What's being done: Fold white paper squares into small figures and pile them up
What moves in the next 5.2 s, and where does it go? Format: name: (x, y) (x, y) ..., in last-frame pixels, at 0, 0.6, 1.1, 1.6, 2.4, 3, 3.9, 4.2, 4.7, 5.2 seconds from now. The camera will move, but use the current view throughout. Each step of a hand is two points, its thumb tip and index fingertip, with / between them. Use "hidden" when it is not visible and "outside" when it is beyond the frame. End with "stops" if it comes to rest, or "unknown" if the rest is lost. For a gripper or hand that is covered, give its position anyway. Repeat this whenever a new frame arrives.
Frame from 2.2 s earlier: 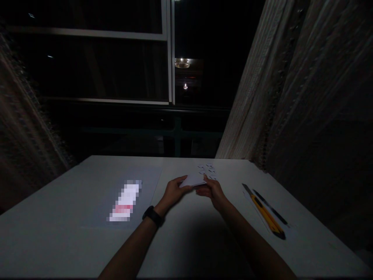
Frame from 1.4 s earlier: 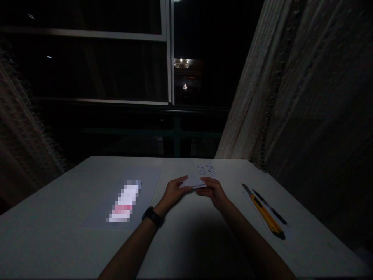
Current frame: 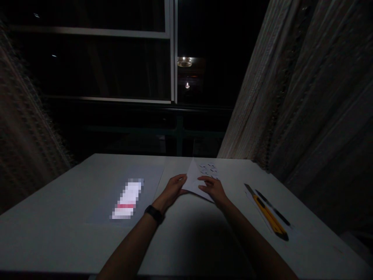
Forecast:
white folded paper square: (195, 180) (195, 180) (193, 183) (193, 184) (190, 181) (192, 179) (198, 194) (198, 192) (197, 193) (198, 203)
left hand: (187, 178)/(190, 177) (188, 178)/(191, 179) (188, 179)/(189, 183) (190, 183)/(188, 186) (186, 178)/(185, 179) (186, 176)/(189, 179) (197, 186)/(192, 188) (197, 184)/(194, 183) (194, 197)/(199, 180) (187, 203)/(195, 192)
right hand: (199, 187)/(199, 180) (194, 195)/(196, 182) (193, 197)/(193, 184) (190, 200)/(190, 184) (198, 185)/(196, 183) (196, 187)/(195, 182) (199, 183)/(198, 191) (200, 183)/(200, 192) (199, 187)/(199, 195) unknown

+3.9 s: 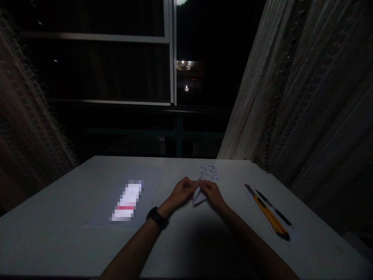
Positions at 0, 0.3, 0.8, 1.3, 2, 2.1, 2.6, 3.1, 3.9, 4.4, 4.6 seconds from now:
white folded paper square: (199, 194) (198, 191) (197, 193) (198, 202) (193, 187) (194, 186) (195, 190) (193, 192) (194, 189) (193, 191) (193, 194)
left hand: (197, 185)/(193, 187) (197, 183)/(194, 183) (194, 197)/(199, 180) (188, 203)/(196, 191) (188, 187)/(189, 178) (189, 190)/(191, 181) (191, 192)/(193, 183) (191, 190)/(191, 182) (190, 191)/(192, 182) (190, 191)/(191, 182) (190, 192)/(191, 185)

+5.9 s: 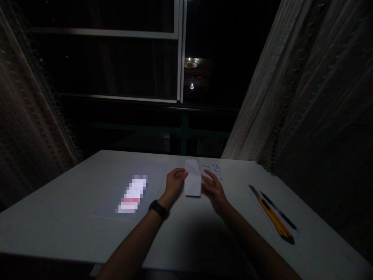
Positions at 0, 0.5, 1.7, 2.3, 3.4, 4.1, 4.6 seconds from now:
white folded paper square: (193, 177) (200, 185) (202, 190) (202, 191) (203, 191) (210, 199) (212, 202)
left hand: (190, 174)/(187, 171) (196, 178)/(198, 173) (201, 184)/(203, 175) (202, 186)/(204, 176) (199, 183)/(201, 174) (201, 182)/(200, 177) (201, 186)/(202, 181)
right hand: (203, 184)/(203, 172) (205, 180)/(200, 179) (208, 179)/(206, 175) (208, 179)/(208, 173) (205, 181)/(202, 177) (205, 187)/(201, 183) (206, 192)/(201, 186)

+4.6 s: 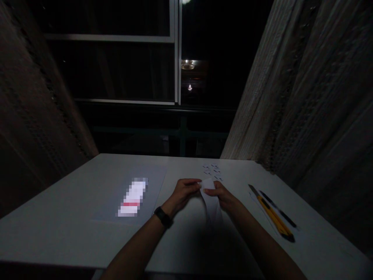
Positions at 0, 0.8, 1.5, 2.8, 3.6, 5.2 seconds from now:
white folded paper square: (211, 202) (208, 200) (206, 201) (207, 203) (207, 204) (204, 184)
left hand: (200, 187)/(201, 182) (197, 182)/(198, 177) (200, 182)/(198, 178) (202, 185)/(200, 178) (200, 183)/(199, 179) (190, 177)/(187, 173)
right hand: (206, 193)/(200, 187) (202, 188)/(201, 185) (202, 185)/(201, 182) (205, 180)/(209, 184) (204, 181)/(207, 180) unknown

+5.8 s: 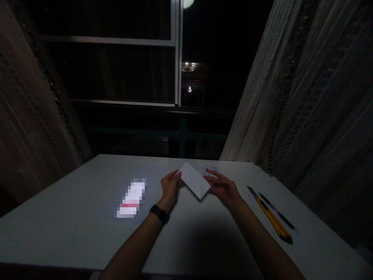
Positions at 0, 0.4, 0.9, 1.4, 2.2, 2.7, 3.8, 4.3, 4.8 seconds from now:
white folded paper square: (195, 181) (205, 198) (206, 200) (205, 201) (204, 197) (204, 202) (205, 203) stops
left hand: (182, 173)/(181, 171) (197, 182)/(196, 177) (194, 181)/(195, 177) (195, 182)/(195, 179) (194, 177)/(193, 174) (198, 181)/(196, 176) (198, 184)/(196, 178) (197, 185)/(197, 180) (196, 183)/(197, 181)
right hand: (213, 180)/(206, 172) (201, 187)/(198, 188) (201, 188)/(197, 188) (200, 189)/(196, 190) (200, 185)/(197, 184) (203, 182)/(199, 183) (204, 183)/(200, 185) stops

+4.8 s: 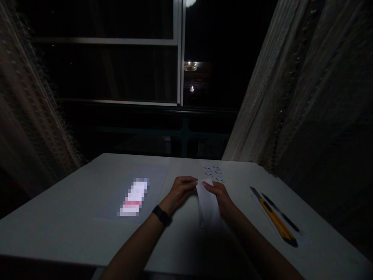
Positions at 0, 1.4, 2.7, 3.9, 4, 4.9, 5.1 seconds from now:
white folded paper square: (209, 204) (208, 205) (206, 202) (206, 186) (206, 186) (199, 192) (199, 192)
left hand: (198, 183)/(198, 182) (200, 183)/(200, 181) (197, 180)/(196, 179) (198, 179)/(199, 185) (198, 179)/(199, 184) (194, 174)/(205, 177) (194, 175)/(205, 178)
right hand: (205, 185)/(202, 187) (206, 183)/(205, 188) (207, 180)/(207, 189) (210, 178)/(209, 186) (210, 178)/(209, 185) (204, 183)/(201, 189) (204, 184)/(202, 190)

